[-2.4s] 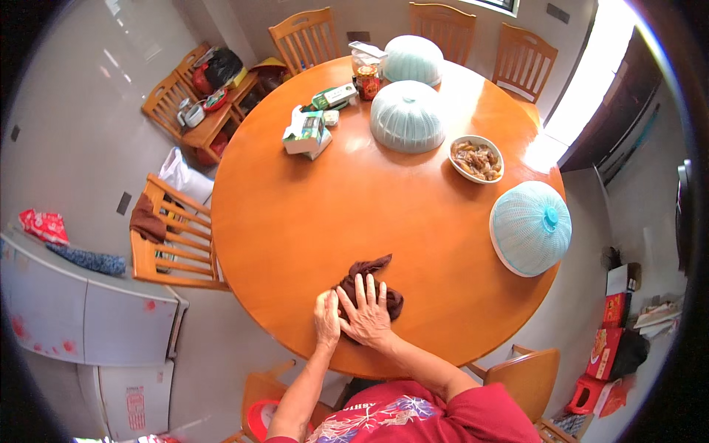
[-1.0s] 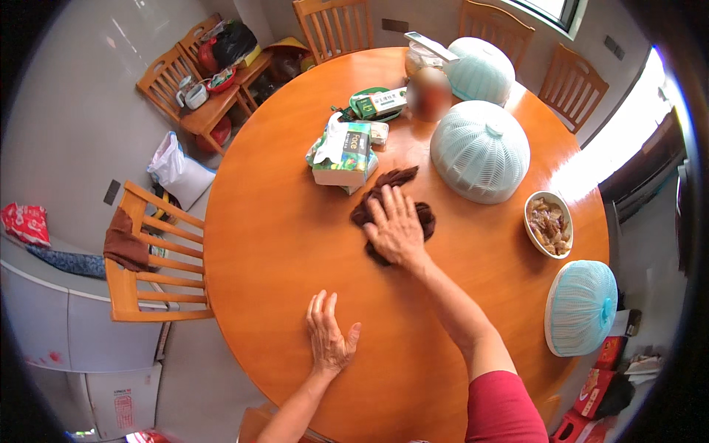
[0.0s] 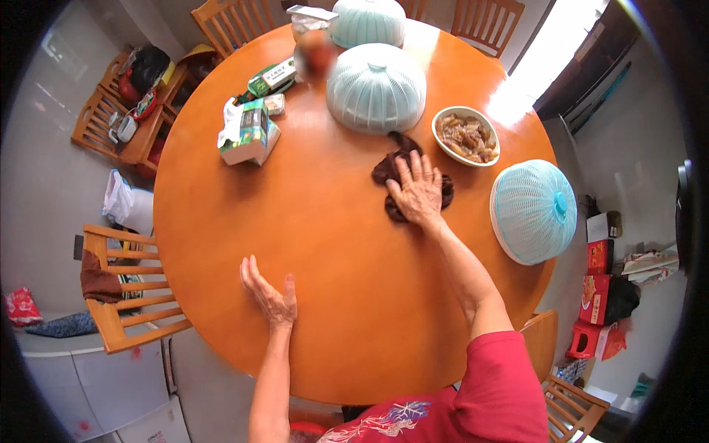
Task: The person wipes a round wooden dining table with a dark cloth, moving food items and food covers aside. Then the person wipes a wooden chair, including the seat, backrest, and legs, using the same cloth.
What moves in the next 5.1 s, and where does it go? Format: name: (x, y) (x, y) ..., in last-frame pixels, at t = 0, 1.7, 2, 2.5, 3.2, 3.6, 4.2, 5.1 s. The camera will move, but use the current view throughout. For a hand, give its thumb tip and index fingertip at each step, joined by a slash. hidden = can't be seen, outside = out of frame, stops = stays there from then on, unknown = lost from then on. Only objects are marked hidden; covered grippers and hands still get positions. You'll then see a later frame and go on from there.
dark brown cloth: (411, 182) (442, 225) (463, 303) (451, 265) (432, 192) (418, 156) (380, 223) (400, 262)
white bowl of food: (465, 136) (465, 136) (465, 136) (455, 146) (327, 217) (302, 211) (305, 197) (321, 187)
left hand: (291, 273)/(252, 256) (398, 202)/(394, 194) (445, 171)/(432, 167) (441, 170)/(430, 158) (296, 243)/(296, 218) (270, 233)/(272, 213) (268, 209)/(274, 205) (324, 224)/(311, 218)
right hand: (391, 183)/(402, 159) (419, 239)/(431, 211) (444, 326)/(447, 301) (430, 287)/(432, 257) (414, 200)/(417, 175) (396, 150)/(414, 134) (365, 250)/(356, 231) (372, 278)/(375, 254)

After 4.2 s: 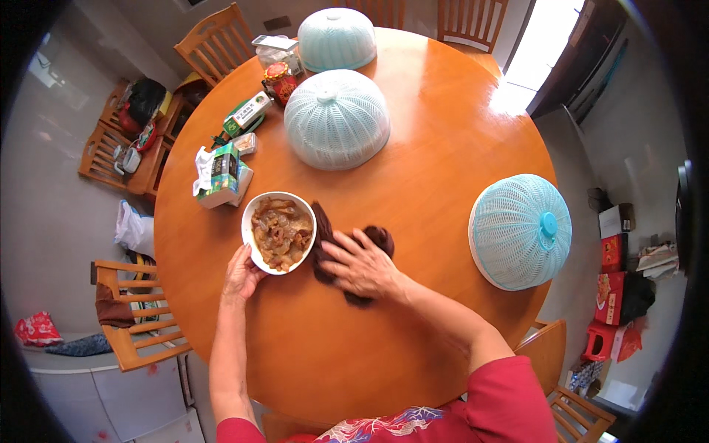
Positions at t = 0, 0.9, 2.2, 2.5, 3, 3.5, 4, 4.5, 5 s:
dark brown cloth: (352, 255) (372, 293) (553, 264) (551, 272) (470, 276) (409, 293) (364, 189) (432, 140) (400, 252)
blue mesh food cover with blue knob: (520, 231) (520, 231) (518, 229) (519, 226) (402, 228) (277, 230) (286, 233) stops
left hand: (249, 244)/(257, 239) (299, 257)/(290, 250) (466, 214)/(459, 233) (476, 206)/(483, 220) (334, 209)/(331, 214) (212, 235)/(233, 229) (224, 276)/(227, 271) (357, 325)/(342, 312) (363, 315)/(343, 297)
right hand: (337, 282)/(328, 263) (345, 308)/(344, 286) (558, 245)/(557, 224) (547, 236)/(541, 226) (462, 249)/(453, 229) (404, 302)/(386, 290) (350, 197)/(344, 177) (416, 143)/(419, 123) (384, 274)/(373, 254)

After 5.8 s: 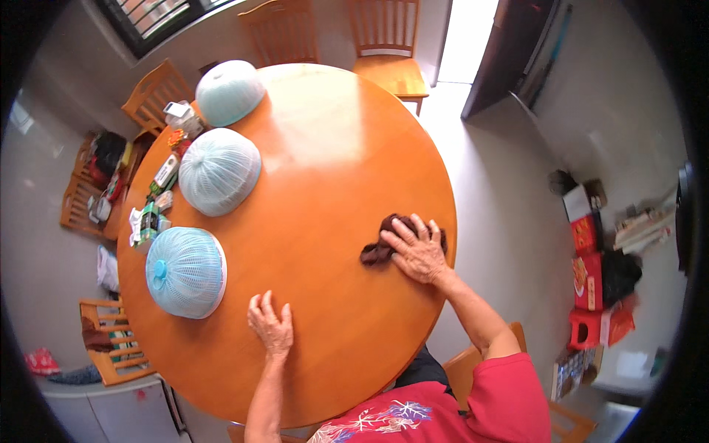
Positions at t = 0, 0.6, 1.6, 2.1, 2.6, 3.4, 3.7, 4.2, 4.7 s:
dark brown cloth: (401, 240) (317, 248) (288, 140) (288, 141) (279, 137) (301, 153) (302, 153) (346, 111) (362, 107)
pale mesh food cover with white knob: (219, 171) (219, 171) (219, 173) (219, 173) (215, 170) (213, 175) (210, 168) (261, 113) (337, 157)
left hand: (287, 308)/(268, 294) (280, 254)/(261, 247) (230, 197)/(248, 205) (239, 197)/(241, 199) (220, 196)/(232, 202) (219, 209)/(226, 211) (196, 206)/(200, 195) (231, 158)/(237, 149) (304, 199)/(310, 196)
right hand: (396, 256)/(388, 235) (314, 278)/(297, 270) (278, 158)/(268, 148) (279, 160)/(268, 149) (273, 155)/(262, 151) (307, 172)/(291, 169) (308, 172)/(294, 170) (349, 103)/(346, 97) (372, 118)/(365, 107)

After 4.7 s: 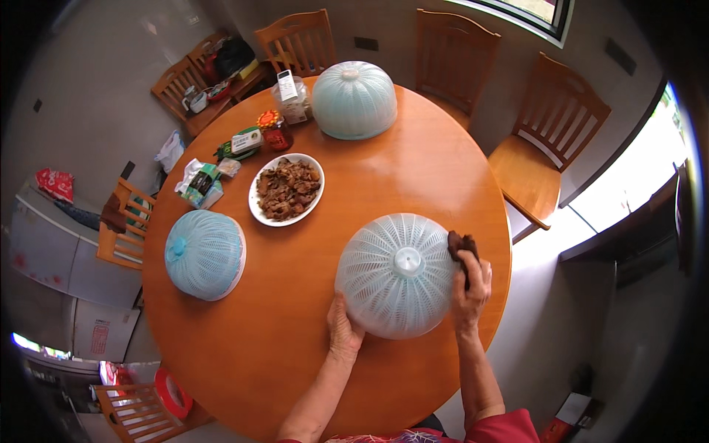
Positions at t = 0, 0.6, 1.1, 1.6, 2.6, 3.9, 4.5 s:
dark brown cloth: (462, 250) (331, 345) (381, 275) (374, 305) (378, 271) (404, 300) (352, 335)
pale mesh food cover with white knob: (399, 275) (390, 303) (381, 331) (360, 316) (358, 326) (347, 329) (339, 329)
left hand: (338, 291)/(352, 281) (334, 331)/(335, 322) (311, 335)/(324, 325) (294, 329)/(311, 321) (398, 360)/(345, 327) (386, 354)/(351, 332) (313, 356)/(322, 324)
right hand: (462, 270)/(464, 254) (319, 366)/(312, 357) (386, 284)/(383, 273) (386, 322)/(368, 313) (372, 271)/(361, 266) (400, 325)/(403, 301) (371, 357)/(360, 351)

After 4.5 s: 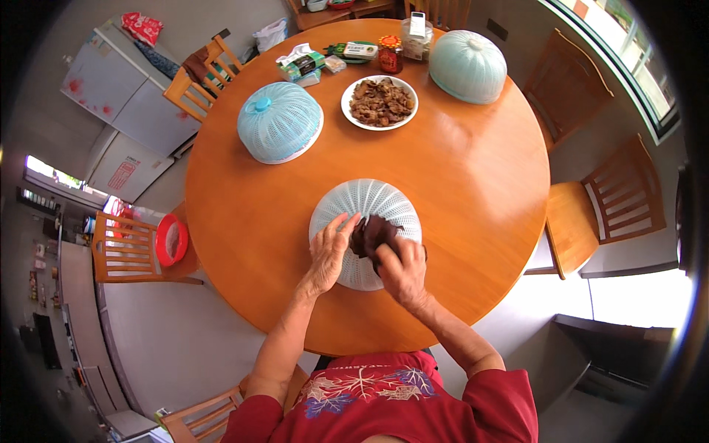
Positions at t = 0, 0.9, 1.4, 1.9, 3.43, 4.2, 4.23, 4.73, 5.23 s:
dark brown cloth: (377, 238) (360, 210) (392, 182) (406, 168) (374, 99) (391, 99) (390, 102) (362, 157) (349, 165)
white plate of meat: (379, 102) (379, 102) (379, 102) (379, 102) (342, 151) (343, 150) (343, 150) (350, 90) (361, 90)
left hand: (339, 235)/(357, 217) (389, 280)/(381, 252) (387, 288)/(377, 255) (357, 139)/(362, 138) (317, 189)/(320, 180) (317, 188)/(321, 177) (317, 187)/(321, 176) (326, 123)/(332, 116) (343, 116)/(343, 111)
right hand: (380, 267)/(376, 255) (355, 209)/(356, 196) (390, 172)/(391, 159) (419, 172)/(408, 159) (370, 102)/(367, 90) (392, 104)/(388, 92) (391, 106)/(387, 94) (367, 163)/(358, 148) (355, 179)/(347, 163)

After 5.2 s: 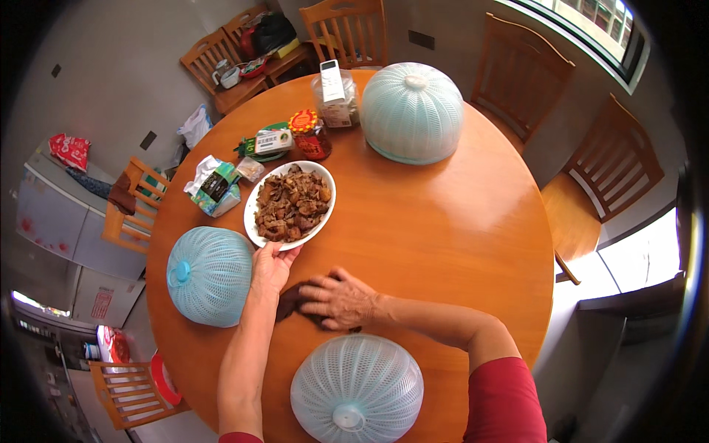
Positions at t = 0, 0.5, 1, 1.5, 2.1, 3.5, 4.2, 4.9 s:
dark brown cloth: (310, 303) (408, 191) (378, 287) (389, 271) (418, 324) (414, 330) (418, 324) (375, 174)
pale mesh food cover with white knob: (357, 391) (357, 391) (357, 391) (357, 391) (357, 392) (304, 218) stops
white plate of meat: (290, 205) (298, 213) (305, 219) (303, 220) (303, 220) hidden hidden hidden
left hand: (280, 242)/(280, 230) (293, 249)/(291, 238) (306, 254)/(308, 248) (264, 367)/(272, 380) (296, 412)/(307, 396) (244, 244)/(258, 235) (311, 349)/(295, 332) (339, 351)/(323, 334)
right hand: (322, 322)/(306, 307) (404, 199)/(411, 176) (390, 313)/(377, 295) (403, 286)/(385, 273) (450, 347)/(429, 338) (355, 214)/(357, 199) (434, 359)/(422, 344) (373, 197)/(373, 177)

